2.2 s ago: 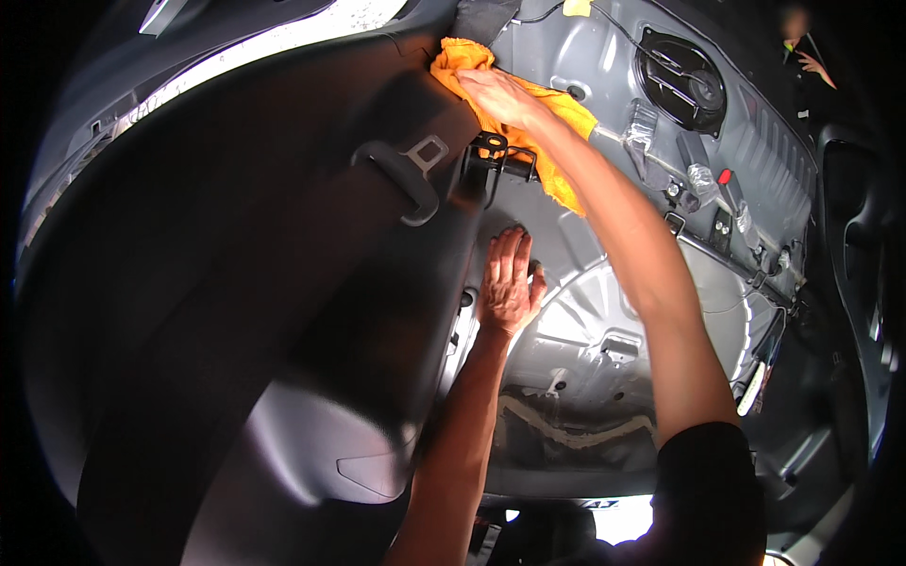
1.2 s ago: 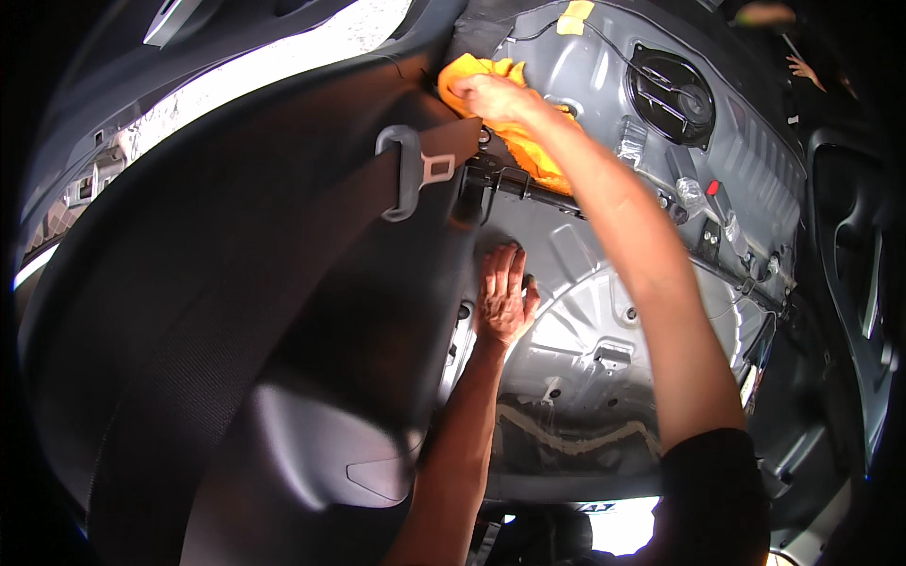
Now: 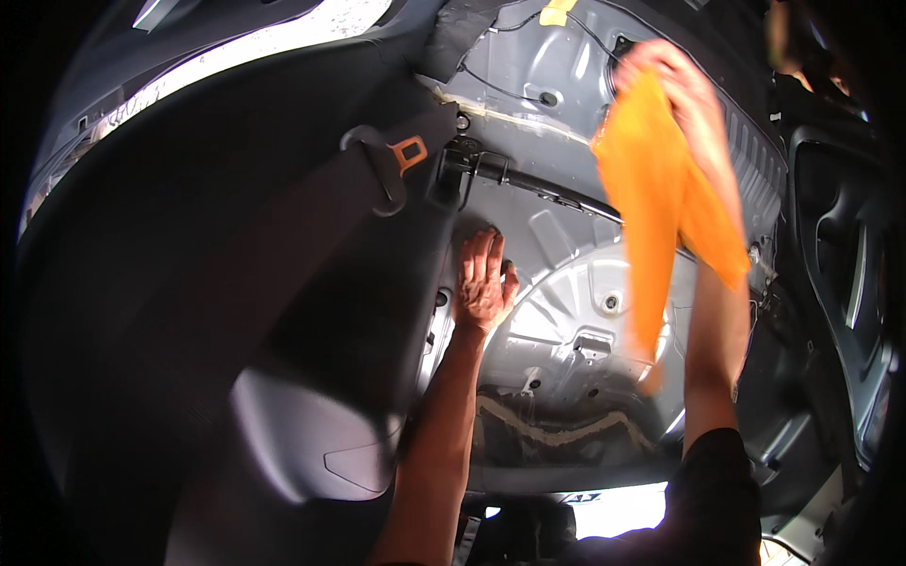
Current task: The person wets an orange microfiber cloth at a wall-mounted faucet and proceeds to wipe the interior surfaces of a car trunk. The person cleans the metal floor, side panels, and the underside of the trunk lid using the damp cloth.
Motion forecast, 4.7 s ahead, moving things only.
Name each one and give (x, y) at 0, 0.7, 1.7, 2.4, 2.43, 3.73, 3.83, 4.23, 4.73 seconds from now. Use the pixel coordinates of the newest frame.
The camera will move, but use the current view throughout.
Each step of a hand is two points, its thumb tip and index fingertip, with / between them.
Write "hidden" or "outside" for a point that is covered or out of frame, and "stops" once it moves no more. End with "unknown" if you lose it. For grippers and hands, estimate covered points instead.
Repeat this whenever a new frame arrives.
orange microfiber cloth: (654, 191) (558, 173) (526, 123) (522, 130) (506, 143) (514, 139) (497, 136) (504, 139) (536, 146)
right hand: (639, 78)/(629, 65) (555, 146)/(562, 143) (496, 117)/(497, 115) (457, 123)/(448, 106) (452, 131)/(441, 114) (481, 84)/(472, 69) (453, 107)/(430, 84) (445, 115)/(434, 97) (443, 151)/(440, 150)

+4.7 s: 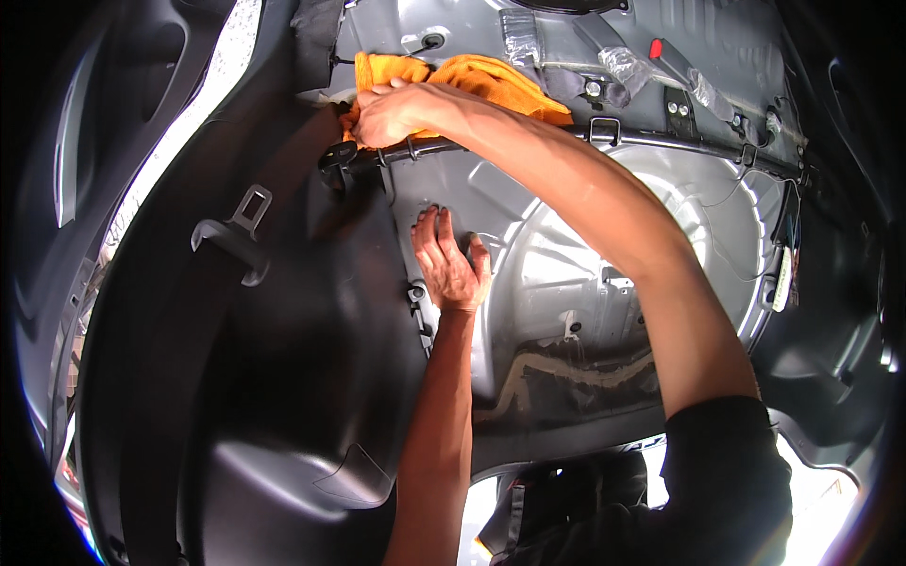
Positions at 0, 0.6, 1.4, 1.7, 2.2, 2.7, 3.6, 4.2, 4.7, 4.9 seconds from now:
orange microfiber cloth: (460, 88) (457, 98) (465, 80) (464, 84) (465, 89) (474, 77) (479, 77) (424, 98) (448, 96) (448, 91)
right hand: (362, 145)/(366, 141) (369, 159)/(379, 146) (379, 106)/(374, 101) (356, 106)/(353, 98) (355, 112)/(357, 105) (357, 111)/(357, 94) (362, 126)/(353, 128) (370, 121)/(378, 120) (349, 165)/(351, 148) (348, 161)/(346, 137)

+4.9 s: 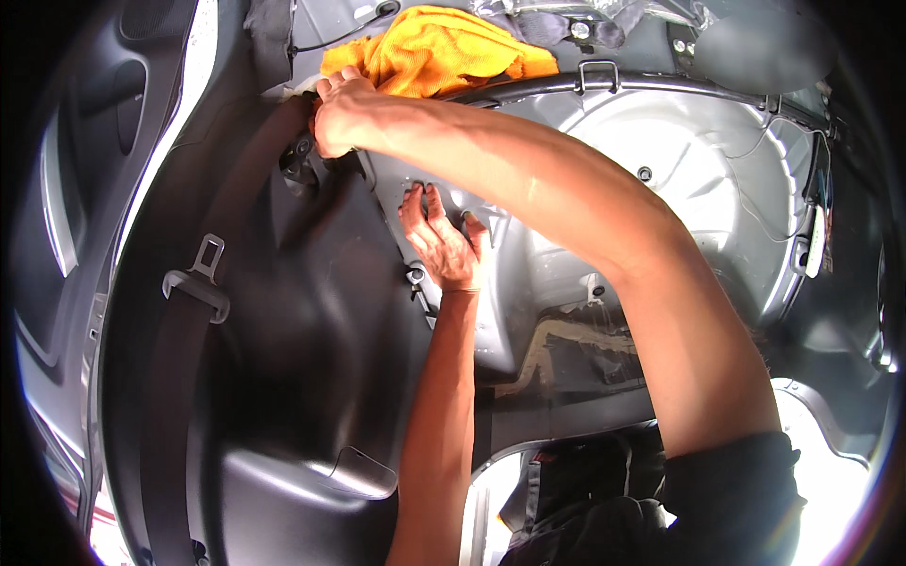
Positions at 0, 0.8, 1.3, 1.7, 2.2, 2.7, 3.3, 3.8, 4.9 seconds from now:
orange microfiber cloth: (432, 52) (441, 29) (424, 38) (419, 52) (418, 77) (424, 28) (469, 31) (705, 178) (632, 126)
left hand: (481, 211)/(433, 186) (481, 200)/(446, 171) (471, 207)/(434, 186) (470, 208)/(432, 184) (462, 232)/(424, 209) (480, 209)/(444, 182) (480, 209)/(442, 181) (472, 201)/(437, 179) (471, 198)/(443, 171)
right hand: (335, 141)/(332, 117) (300, 75)/(299, 65) (296, 96)/(293, 97) (299, 96)/(298, 90) (371, 96)/(376, 85) (416, 51)/(396, 45) (391, 68)/(393, 63) (745, 166)/(727, 120) (657, 121)/(659, 102)

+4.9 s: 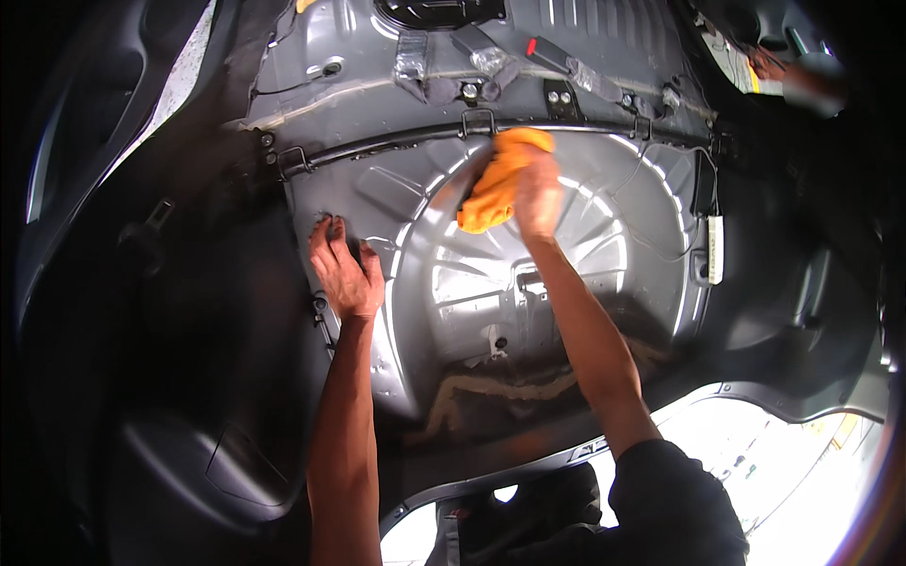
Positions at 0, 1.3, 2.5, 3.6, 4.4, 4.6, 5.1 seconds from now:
orange microfiber cloth: (503, 177) (507, 155) (513, 129) (435, 57) (414, 36) (488, 32) (511, 54)
black seat belt buckle with red button: (473, 40) (450, 63) (429, 99) (450, 143) stops
plastic-wrapped seat belt buckle: (411, 55) (411, 55) (400, 95) (457, 104) stops
left hand: (364, 247)/(342, 220) (460, 85)/(409, 64) (436, 112)/(417, 90) (463, 136)/(446, 93) (447, 139)/(446, 87) stops
right hand: (524, 169)/(525, 152) (502, 108)/(499, 107) (477, 79)/(464, 75) (425, 71)/(410, 60) (390, 48)/(350, 45) (470, 44)/(440, 26) (504, 11)/(484, 1)

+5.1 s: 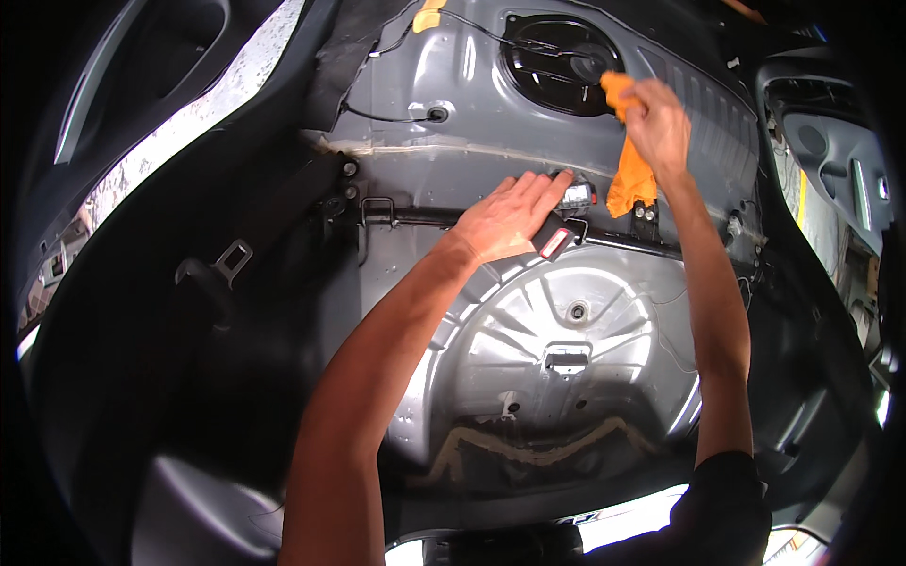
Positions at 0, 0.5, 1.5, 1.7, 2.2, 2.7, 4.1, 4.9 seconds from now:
orange microfiber cloth: (630, 153) (575, 130) (612, 72) (573, 58) (629, 90) (590, 64) (625, 160) (618, 194)
black seat belt buckle with red button: (553, 238) (550, 234) (553, 236) (544, 236) (538, 237) (533, 239) (543, 245) hidden
plastic-wrapped seat belt buckle: (575, 195) (576, 193) (580, 195) (572, 193) (567, 196) (562, 197) (581, 216) hidden
left hand: (545, 229)/(564, 170) (543, 227)/(564, 166) (552, 229)/(564, 167) (538, 224)/(555, 166) (534, 228)/(551, 169) (541, 231)/(546, 171) (526, 231)/(577, 193) (544, 163)/(500, 122)
right hand: (638, 106)/(624, 87) (594, 142)/(564, 128) (561, 35)/(553, 25) (496, 32)/(485, 11) (625, 41)/(633, 27) (557, 64)/(544, 48) (615, 185)/(611, 171) (595, 197)/(595, 180)

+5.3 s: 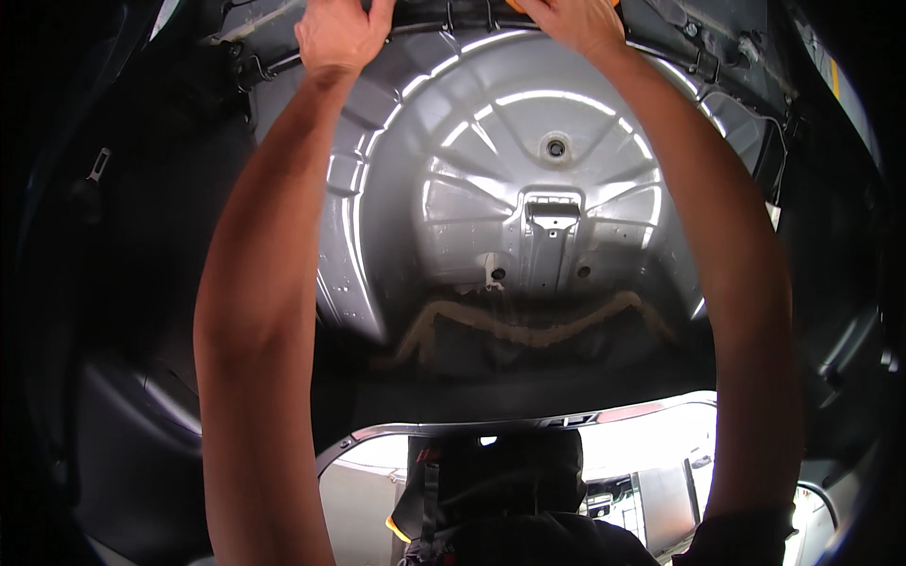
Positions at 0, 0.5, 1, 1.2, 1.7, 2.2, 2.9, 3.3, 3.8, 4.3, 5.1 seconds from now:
orange microfiber cloth: (559, 4) (685, 52) (541, 6) (515, 12) (513, 12) (523, 25) (522, 24) (521, 33) (522, 22) (675, 51) (533, 25)
left hand: outside (408, 4)/outside outside outside (426, 20)/outside (447, 19)/outside (449, 17)/outside (425, 19)/outside outside (386, 6)/(377, 2) (378, 8)/(373, 1)
right hand: outside (772, 56)/(738, 22) outside (466, 6)/outside (467, 31)/(469, 2) (487, 32)/(504, 9) (498, 51)/(512, 3) (482, 49)/(484, 15) (511, 44)/(534, 12) (731, 93)/(720, 54) (560, 17)/outside

